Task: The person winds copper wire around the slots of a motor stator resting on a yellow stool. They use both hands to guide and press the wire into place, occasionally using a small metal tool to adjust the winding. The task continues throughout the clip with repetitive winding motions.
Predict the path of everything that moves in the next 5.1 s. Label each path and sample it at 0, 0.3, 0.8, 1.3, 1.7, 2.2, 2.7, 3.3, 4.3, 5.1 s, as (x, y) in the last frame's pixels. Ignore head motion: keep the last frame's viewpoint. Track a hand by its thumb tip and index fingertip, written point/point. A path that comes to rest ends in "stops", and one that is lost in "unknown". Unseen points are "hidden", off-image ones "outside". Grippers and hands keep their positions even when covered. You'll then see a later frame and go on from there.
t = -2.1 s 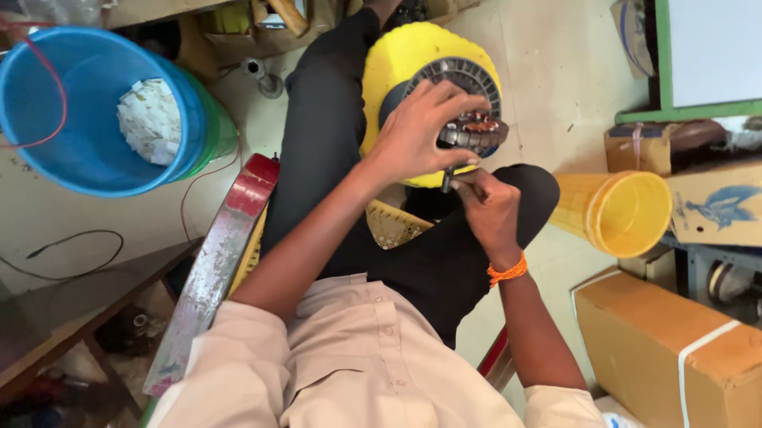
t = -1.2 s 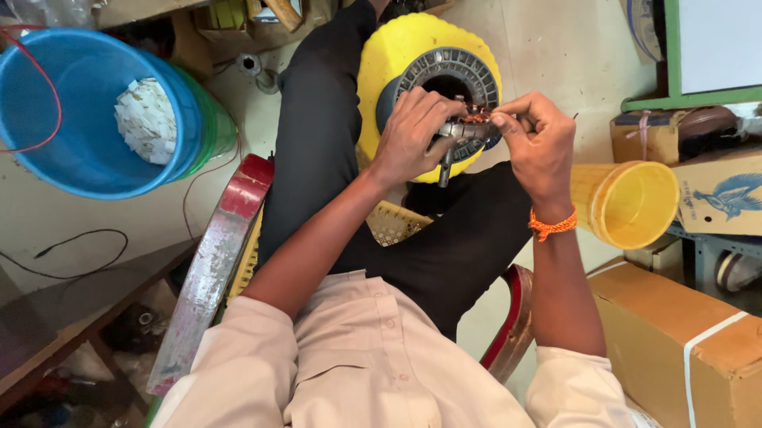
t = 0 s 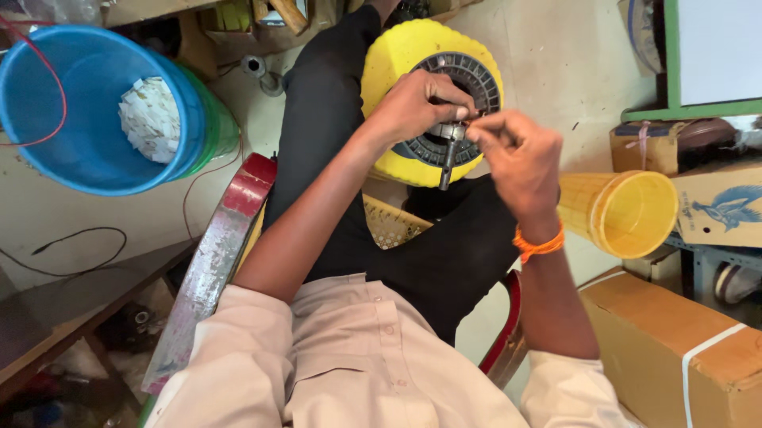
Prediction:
thin copper wire: (468, 128) (449, 158) (507, 184) (504, 121) (508, 115) (474, 93) (482, 73) (463, 150) (504, 159) (478, 108)
left hand: (464, 116)/(472, 107) (465, 113)/(471, 106) (454, 139)/(466, 115) (453, 140)/(457, 118) (454, 141)/(459, 120) (456, 145)/(457, 120) (478, 114)/(475, 99) (463, 114)/(471, 107) (466, 143)/(470, 112) (454, 143)/(461, 113)
right hand: (474, 132)/(480, 130) (453, 160)/(458, 157) (508, 183)/(515, 186) (509, 116)/(519, 120) (517, 109)/(527, 114) (477, 80)/(486, 74) (486, 61)/(495, 58) (466, 152)/(473, 153) (511, 160)/(520, 160) (485, 103)/(489, 103)

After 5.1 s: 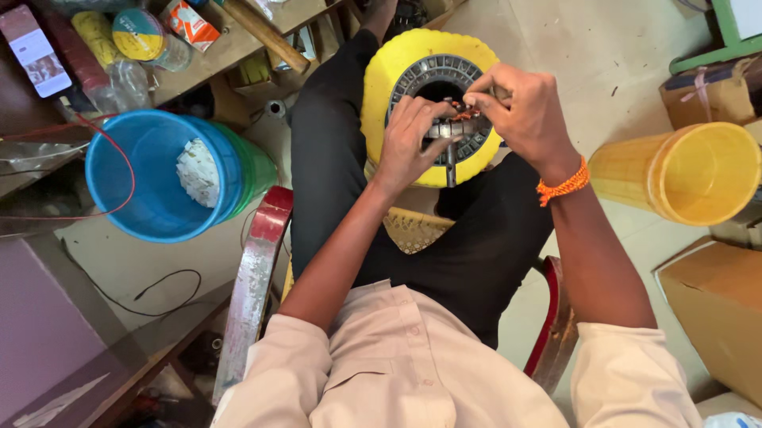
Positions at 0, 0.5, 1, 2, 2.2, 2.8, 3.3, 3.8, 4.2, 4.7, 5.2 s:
motor stator with shaft: (452, 130) (447, 128) (453, 122) (457, 116) stops
thin copper wire: (466, 101) (455, 103) (461, 75) (455, 132) (457, 154) (473, 166) (486, 115) (477, 77) (464, 83) (458, 136) (496, 161)
left hand: (453, 139)/(450, 109) (454, 136)/(448, 107) (459, 134)/(449, 100) (454, 99)/(458, 97) (462, 123)/(457, 100) (469, 137)/(460, 101) (457, 130)/(451, 104) (463, 131)/(454, 101) (468, 91)/(473, 83) (458, 101)/(464, 93) (469, 127)/(462, 97)
right hand: (471, 95)/(476, 93) (465, 98)/(470, 97) (463, 64)/(471, 61) (458, 140)/(465, 137) (460, 152)/(466, 149) (482, 167)/(482, 163) (490, 113)/(502, 113) (481, 68)/(488, 65) (465, 73)/(473, 69) (458, 142)/(466, 140) (501, 161)/(508, 160)

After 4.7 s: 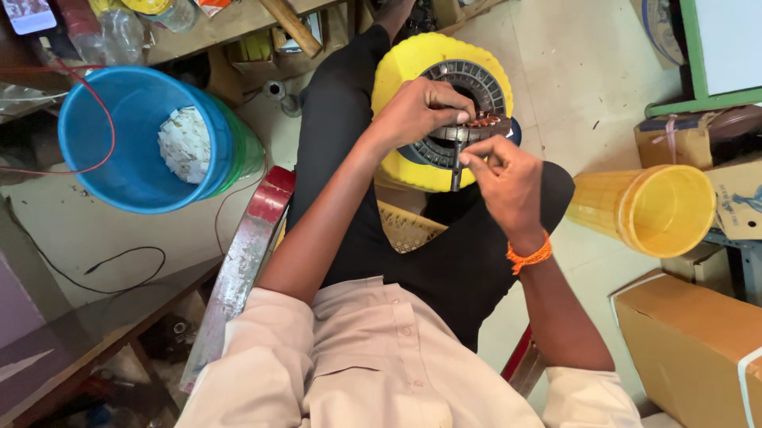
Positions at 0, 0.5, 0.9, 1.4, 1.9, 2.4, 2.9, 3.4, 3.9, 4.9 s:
thin copper wire: (462, 151) (493, 180) (492, 124) (487, 123) (483, 94) (469, 82) (465, 139) (452, 168) (508, 156) (476, 86)
left hand: (466, 118)/(472, 111) (474, 145)/(473, 114) (463, 141)/(462, 114) (461, 144)/(460, 118) (465, 141)/(460, 116) (478, 99)/(475, 88) (465, 114)/(472, 107) (466, 111)/(469, 107) (467, 141)/(469, 112) (478, 116)/(476, 93)
right hand: (462, 157)/(470, 156) (499, 182)/(505, 181) (497, 125)/(509, 125) (492, 123)/(500, 121) (483, 89)/(492, 84) (471, 73)/(479, 66) (472, 144)/(478, 141) (452, 172)/(458, 171) (515, 156)/(523, 159) (480, 75)/(488, 72)

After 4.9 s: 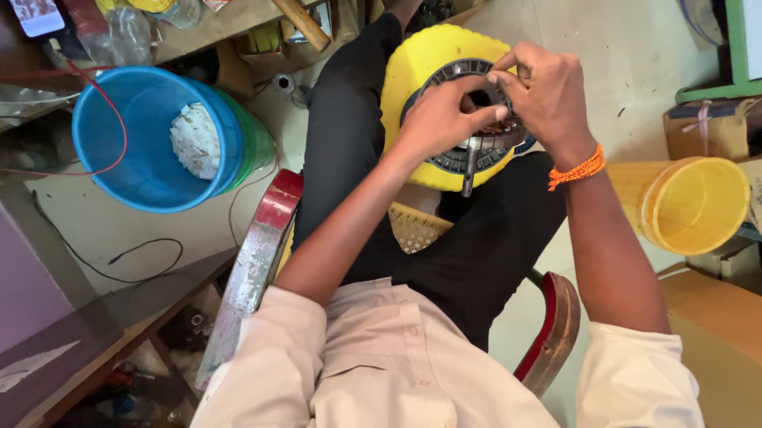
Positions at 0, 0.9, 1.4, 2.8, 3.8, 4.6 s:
thin copper wire: (492, 83) (482, 149) (522, 163) (501, 108) (489, 189) (518, 136)
left hand: (493, 114)/(491, 90) (486, 112)/(494, 105) (481, 144)/(486, 115) (493, 113)/(497, 105) (489, 150)/(495, 113) (486, 146)/(487, 116)
right hand: (496, 72)/(505, 69) (486, 156)/(491, 154) (528, 164)/(535, 162) (508, 101)/(515, 100) (495, 192)/(499, 189) (528, 133)/(537, 134)

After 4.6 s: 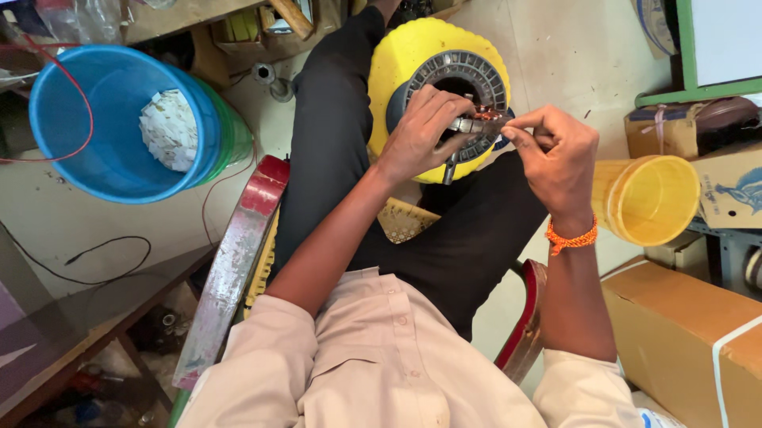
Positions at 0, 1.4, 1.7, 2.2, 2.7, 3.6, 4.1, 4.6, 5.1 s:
thin copper wire: (500, 127) (461, 145) (471, 145) (458, 167) (505, 143) (492, 80) (468, 128) (462, 178) (501, 116)
left hand: (469, 139)/(470, 108) (468, 113)/(476, 103) (468, 108)/(481, 99) (477, 123)/(484, 102) (463, 136)/(472, 107) (485, 124)/(478, 92) (465, 114)/(473, 105) (467, 145)/(478, 101) (460, 134)/(463, 110)
right hand: (510, 125)/(518, 126) (462, 148)/(470, 147) (472, 146)/(480, 148) (460, 170)/(462, 166) (513, 147)/(522, 148) (496, 73)/(506, 69) (476, 129)/(485, 125) (468, 179)/(473, 178) (510, 114)/(519, 115)

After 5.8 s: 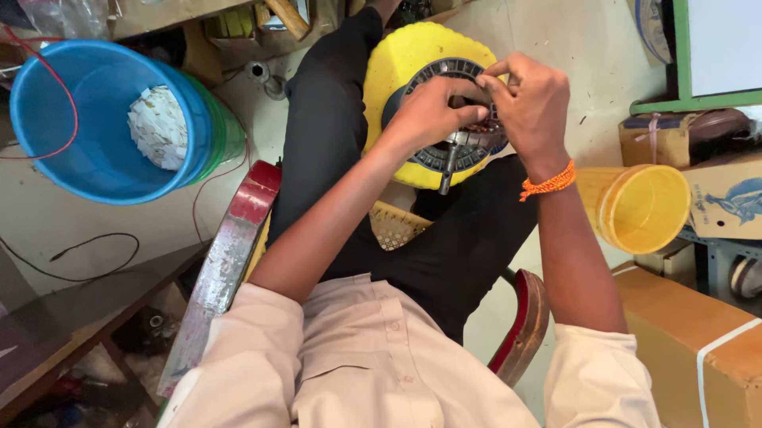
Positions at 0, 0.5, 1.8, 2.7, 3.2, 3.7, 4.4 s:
thin copper wire: (480, 84) (463, 147) (499, 169) (478, 94) (476, 139) (467, 149) (496, 153)
left hand: (485, 113)/(484, 98) (467, 122)/(475, 112) (467, 149)/(475, 116) (479, 114)/(469, 82) (465, 121)/(474, 114) (467, 116)/(477, 109) (459, 145)/(468, 116)
right hand: (482, 78)/(493, 75) (464, 151)/(473, 150) (511, 176)/(517, 174) (480, 88)/(492, 85) (479, 145)/(486, 139) (468, 156)/(475, 152) (504, 156)/(512, 156)

